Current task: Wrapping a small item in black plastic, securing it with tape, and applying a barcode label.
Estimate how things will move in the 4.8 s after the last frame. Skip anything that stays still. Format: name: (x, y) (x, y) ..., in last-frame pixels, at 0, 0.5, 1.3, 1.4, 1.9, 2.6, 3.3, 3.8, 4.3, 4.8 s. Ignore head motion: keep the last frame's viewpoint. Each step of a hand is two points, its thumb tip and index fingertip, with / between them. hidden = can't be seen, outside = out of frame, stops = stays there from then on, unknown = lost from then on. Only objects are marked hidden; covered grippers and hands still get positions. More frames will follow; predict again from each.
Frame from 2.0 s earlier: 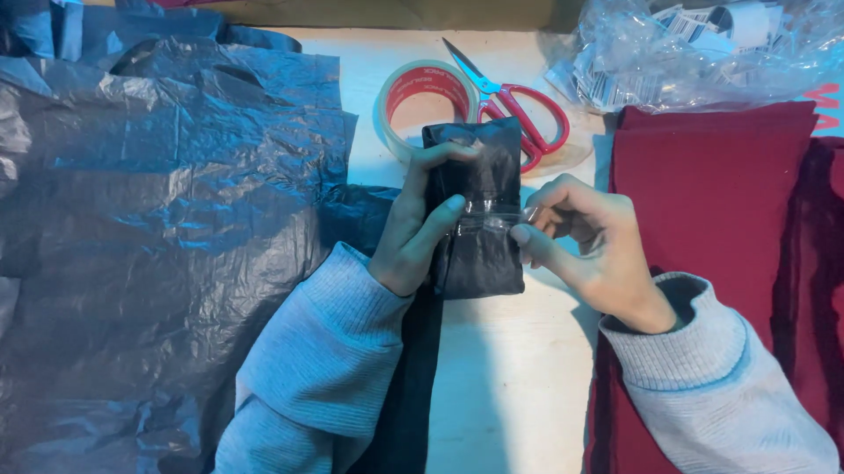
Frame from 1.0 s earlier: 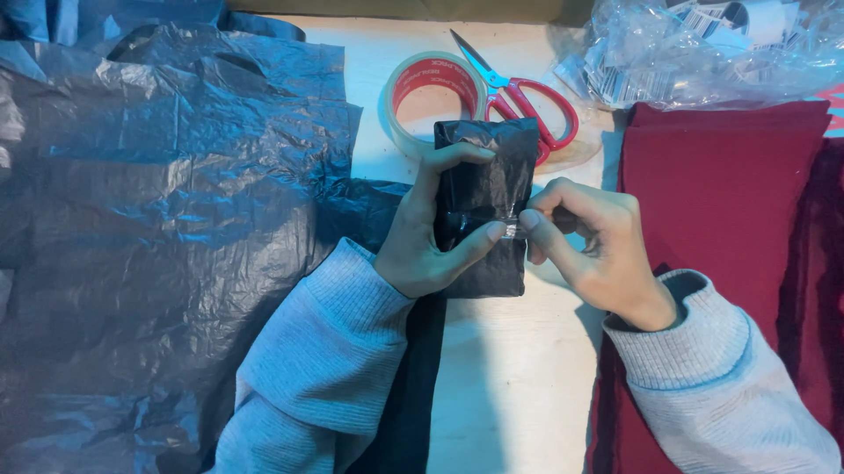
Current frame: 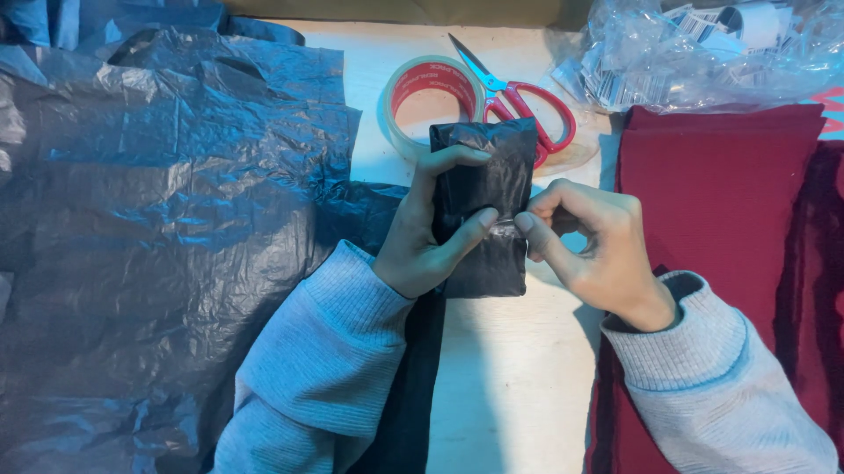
black plastic-wrapped package: (483, 208) (478, 205) (477, 208) (475, 210) (471, 206) (490, 199) (516, 225) (490, 189) (479, 142) (499, 188)
roll of clear tape: (431, 108) (431, 108) (431, 108) (431, 108) (431, 108) (431, 108) (431, 108) (431, 108) (396, 69) (383, 65)
left hand: (487, 212)/(479, 160) (483, 209)/(473, 159) (495, 232)/(466, 159) (490, 237)/(457, 158) (494, 235)/(450, 151) (480, 208)/(434, 106) (407, 183)/(446, 155) (469, 188)/(439, 121) (428, 156)/(392, 105) (450, 167)/(449, 138)
right hand: (524, 216)/(538, 233) (521, 226)/(528, 230) (524, 217)/(542, 235) (522, 221)/(551, 236) (508, 238)/(500, 210) (514, 208)/(515, 200) (550, 235)/(550, 206) (533, 199)/(525, 185) (531, 178)/(545, 127) (573, 137)/(560, 162)

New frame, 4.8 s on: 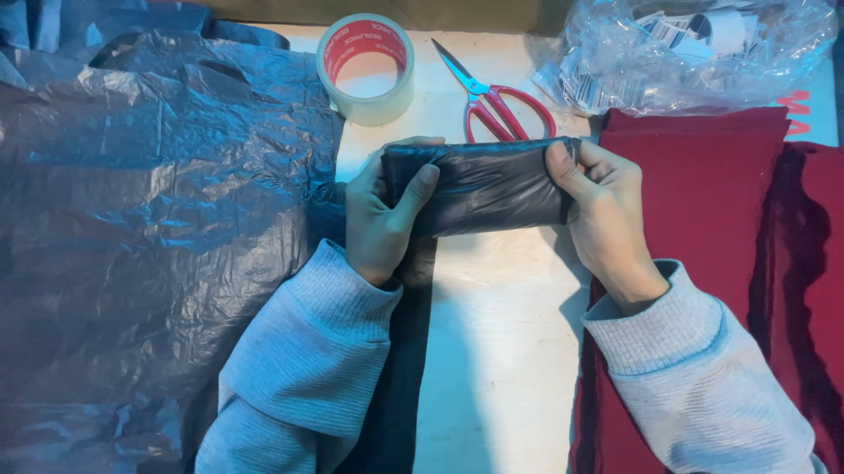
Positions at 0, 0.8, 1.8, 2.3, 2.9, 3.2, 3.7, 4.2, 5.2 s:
black plastic-wrapped package: (480, 187) (483, 162) (482, 231) (476, 255) stops
barcode label: hidden hidden hidden hidden hidden hidden (672, 35) (724, 45) (467, 199)
left hand: (433, 167)/(431, 139) (446, 176)/(375, 102) (388, 149)/(392, 130) (435, 162)/(442, 157) (429, 163)/(438, 158) (430, 162)/(439, 158) (430, 161)/(439, 156) (433, 161)/(443, 158) (461, 178)/(460, 181)
right hand: (551, 138)/(540, 163) (579, 132)/(550, 133) (535, 192)/(531, 167) (721, 4)/(717, 3) (648, 40)/(649, 29) (664, 33)/(663, 26) (656, 34)/(699, 24) outside (477, 208)/(476, 189)

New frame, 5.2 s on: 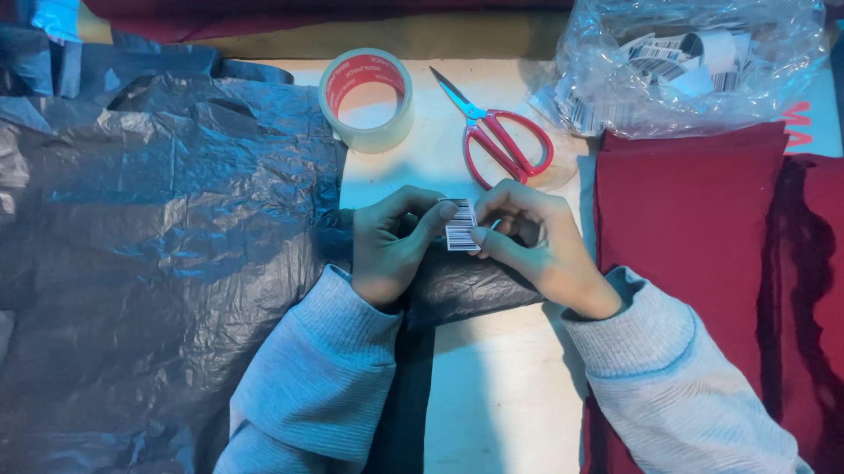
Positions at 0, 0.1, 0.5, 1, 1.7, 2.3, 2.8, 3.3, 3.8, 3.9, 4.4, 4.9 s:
barcode label: (462, 225) (462, 224) (453, 219) (447, 216) (443, 214) (442, 214) (440, 211) stops
left hand: (455, 204)/(454, 207) (454, 202)/(456, 207) (470, 219)/(449, 174) (463, 208)/(459, 179) (457, 208)/(454, 175) (456, 208)/(453, 176) (453, 206)/(456, 175) (446, 203)/(441, 184) (450, 201)/(456, 175) (454, 203)/(458, 174) stops
right hand: (471, 234)/(470, 215) (486, 213)/(474, 208) (467, 207)/(472, 198) (480, 214)/(472, 208) (476, 215)/(469, 208) (478, 217)/(471, 212) (478, 211)/(467, 207) (473, 215)/(463, 209) (469, 220)/(462, 211) stops

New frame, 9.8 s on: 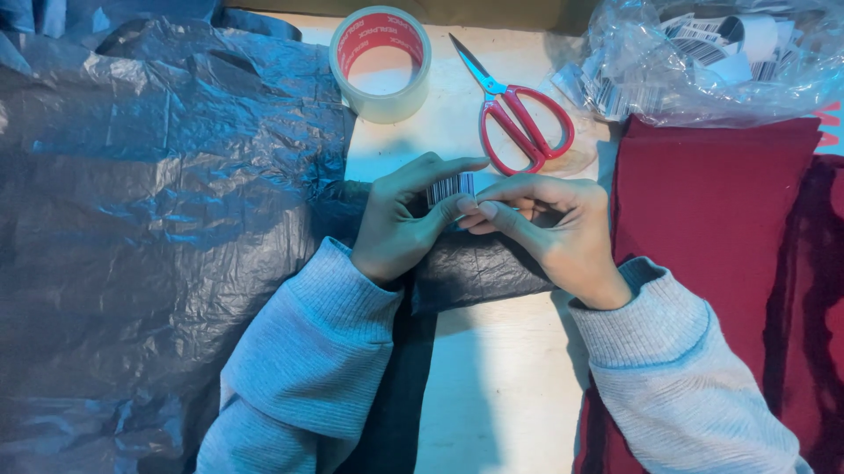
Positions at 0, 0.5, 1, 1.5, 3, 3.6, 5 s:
barcode label: (451, 190) (452, 191) (452, 192) (452, 192) (449, 190) (454, 185) (481, 182)
left hand: (470, 194)/(479, 159) (471, 199)/(478, 158) (470, 198)/(479, 160) (472, 200)/(479, 159) (471, 193)/(475, 161) (471, 185)/(453, 171) (474, 188)/(476, 186)

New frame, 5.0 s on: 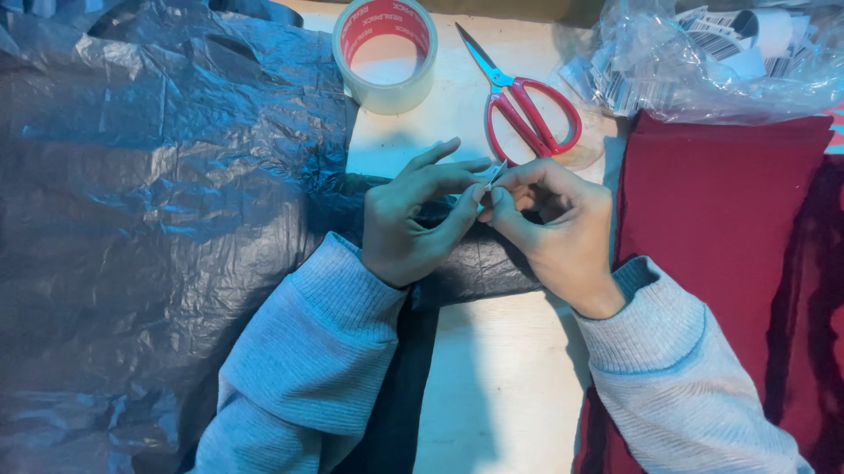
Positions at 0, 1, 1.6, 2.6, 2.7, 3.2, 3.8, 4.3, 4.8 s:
barcode label: (488, 178) (495, 177) (493, 173) (455, 189) stops
left hand: (482, 184)/(484, 181) (491, 190)/(487, 181) (484, 181)/(484, 175) (476, 183)/(471, 168) (475, 188)/(474, 174) (477, 193)/(473, 178) (474, 206)/(468, 181) stops
right hand: (487, 190)/(489, 185) (492, 188)/(494, 181) (490, 180)/(489, 177) (490, 192)/(485, 180) (482, 196)/(484, 186) (489, 200)/(492, 191) (486, 209)/(480, 206) (486, 208)/(485, 211) (485, 209)/(483, 214)

